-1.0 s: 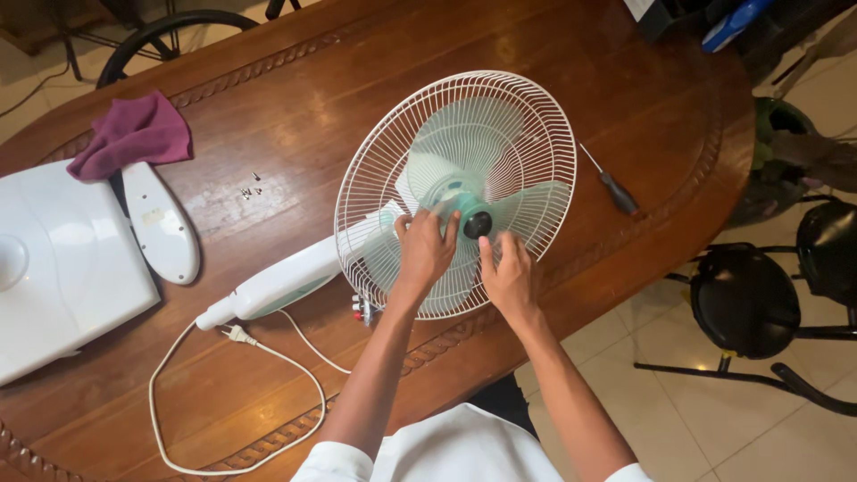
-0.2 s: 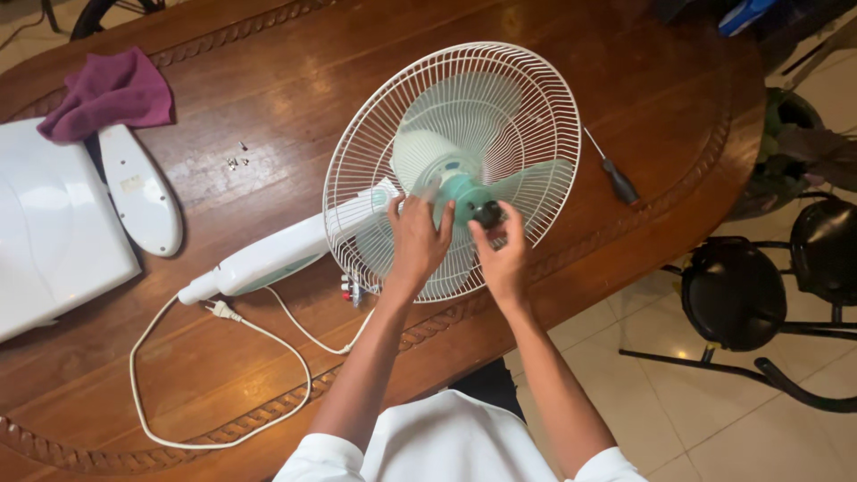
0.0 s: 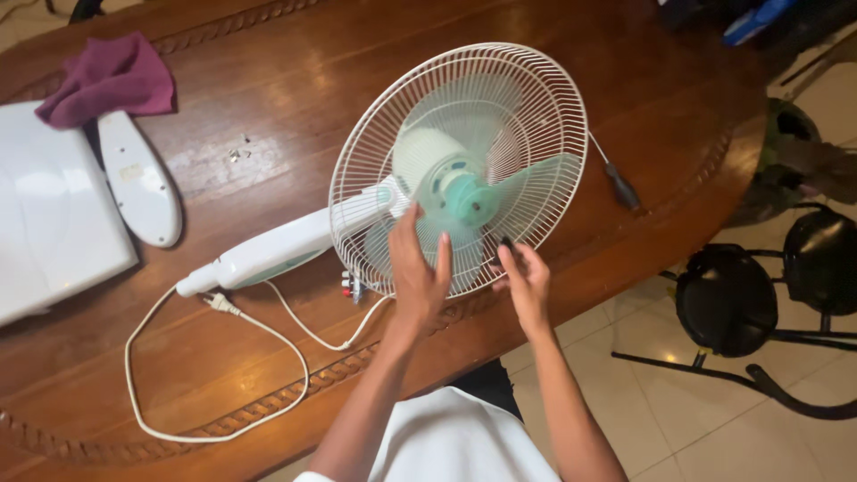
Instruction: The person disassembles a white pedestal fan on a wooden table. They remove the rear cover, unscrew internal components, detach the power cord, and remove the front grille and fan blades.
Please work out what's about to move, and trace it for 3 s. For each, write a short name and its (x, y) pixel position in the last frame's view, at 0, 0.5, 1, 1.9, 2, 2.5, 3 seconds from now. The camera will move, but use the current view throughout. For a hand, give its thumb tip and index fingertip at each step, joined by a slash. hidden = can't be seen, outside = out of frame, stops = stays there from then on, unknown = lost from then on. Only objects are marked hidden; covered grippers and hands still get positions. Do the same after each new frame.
black round fan blade knob: (510, 252) (416, 310) (377, 349) (180, 333) (150, 317) (130, 232) (139, 154)
left hand: (443, 237)/(419, 210) (405, 317)/(409, 298) (381, 365)/(367, 339) (203, 348)/(167, 329) (166, 326)/(134, 304) (143, 244)/(114, 218) (150, 169)/(124, 142)
right hand: (502, 252)/(502, 244) (418, 330)/(415, 294) (389, 356)/(368, 331) (225, 266)/(225, 258) (195, 230)/(195, 217) (221, 220)/(190, 192) (228, 223)/(195, 194)

